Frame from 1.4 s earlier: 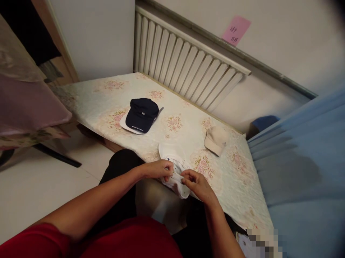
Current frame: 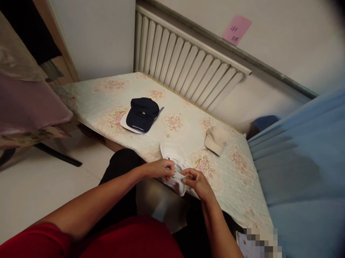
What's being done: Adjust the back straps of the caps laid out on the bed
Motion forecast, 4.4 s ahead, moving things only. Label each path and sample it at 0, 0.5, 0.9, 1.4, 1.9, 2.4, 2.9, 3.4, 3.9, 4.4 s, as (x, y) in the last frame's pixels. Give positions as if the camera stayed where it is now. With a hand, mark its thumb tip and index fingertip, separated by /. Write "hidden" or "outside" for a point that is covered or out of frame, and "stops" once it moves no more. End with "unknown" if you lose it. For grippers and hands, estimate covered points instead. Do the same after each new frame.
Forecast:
white baseball cap: (176, 168) (176, 168) (176, 168) (176, 168) (179, 170) (181, 169) (187, 160) (207, 158) (194, 168) (191, 170)
left hand: (175, 175)/(173, 174) (175, 175)/(173, 175) (174, 177)/(173, 175) (172, 179)/(177, 174) (172, 173)/(176, 169) (175, 173)/(179, 170) (188, 167)/(187, 167) (215, 147)/(212, 139) (192, 164)/(190, 158) (184, 165)/(184, 162)
right hand: (182, 181)/(181, 176) (181, 180)/(182, 177) (177, 178)/(176, 173) (179, 178)/(180, 180) (189, 189)/(187, 192) (183, 190)/(180, 186) (198, 167)/(198, 165) (172, 179)/(170, 171) (195, 167)/(192, 161) (194, 162)/(195, 155)

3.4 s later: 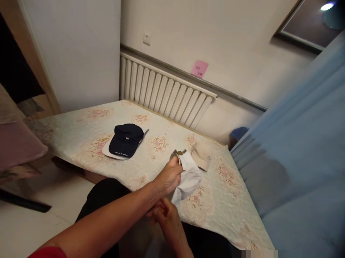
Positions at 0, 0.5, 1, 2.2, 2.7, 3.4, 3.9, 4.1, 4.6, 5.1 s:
white baseball cap: (185, 177) (178, 189) (176, 192) (174, 190) stops
left hand: (189, 166)/(188, 158) (176, 185)/(173, 179) (168, 188)/(169, 185) (163, 202)/(162, 206) (161, 191)/(162, 189) (161, 187)/(158, 187) (159, 189)/(157, 190) (158, 190)/(156, 191) (159, 190)/(156, 190) (159, 189)/(157, 188)
right hand: (155, 206)/(154, 197) (179, 188)/(177, 182) (178, 183)/(180, 175) (170, 179)/(171, 177) (166, 187)/(170, 189) (162, 192)/(163, 184) (162, 192)/(163, 185) stops

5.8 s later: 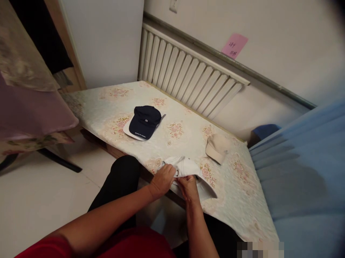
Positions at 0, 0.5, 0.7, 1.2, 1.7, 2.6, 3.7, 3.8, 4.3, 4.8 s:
white baseball cap: (189, 175) (190, 175) (190, 175) (190, 175) (187, 171) (193, 172) (198, 177) (198, 177) (197, 168) (198, 156)
left hand: (173, 176)/(175, 176) (174, 174)/(175, 175) (175, 174)/(175, 177) (176, 179)/(178, 181) (185, 157)/(186, 159) (190, 157)/(188, 155) (194, 165)/(193, 160) (194, 165)/(192, 160) (192, 159)/(194, 155) (192, 149)/(194, 147)
right hand: (177, 176)/(178, 169) (177, 174)/(178, 176) (178, 171)/(177, 175) (183, 165)/(185, 170) (196, 161)/(193, 160) (203, 166)/(200, 156) (209, 171)/(204, 160) (209, 172)/(204, 161) (205, 167)/(204, 160) (202, 155)/(199, 157)

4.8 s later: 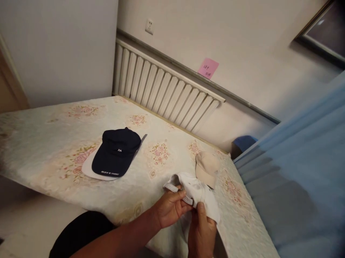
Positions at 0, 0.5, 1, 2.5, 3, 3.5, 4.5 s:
white baseball cap: (195, 201) (181, 192) (179, 197) (180, 197) (179, 196) (176, 198) (177, 198)
left hand: (186, 192)/(187, 187) (172, 185)/(174, 180) (172, 187)/(174, 183) (170, 185)/(173, 181) (169, 185)/(173, 183) (172, 188)/(176, 187) (172, 188)/(176, 186)
right hand: (200, 201)/(194, 199) (183, 190)/(184, 188) (181, 189)/(179, 186) (185, 193)/(182, 196) unknown

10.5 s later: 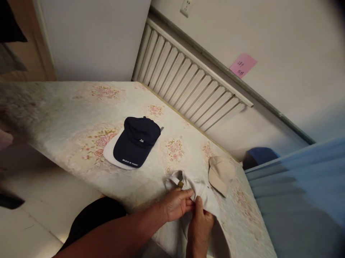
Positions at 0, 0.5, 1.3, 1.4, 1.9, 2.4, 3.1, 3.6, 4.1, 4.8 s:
white baseball cap: (198, 202) (198, 202) (198, 203) (198, 203) (198, 203) (199, 202) (203, 204) (201, 203) (210, 207) (249, 245)
left hand: (195, 192)/(198, 189) (195, 193)/(199, 190) (195, 192)/(200, 192) (196, 193)/(200, 191) (196, 192)/(200, 191) (194, 188)/(197, 189) (193, 187)/(196, 186) (195, 189)/(195, 187) (186, 178)/(194, 180) (237, 218)/(239, 208)
right hand: (199, 197)/(196, 195) (200, 197)/(195, 198) (200, 197)/(198, 196) (201, 197)/(196, 199) (201, 195)/(194, 199) (213, 198)/(204, 188) (226, 202)/(219, 190) (208, 195)/(205, 189) (232, 206)/(228, 202) (284, 257)/(274, 239)

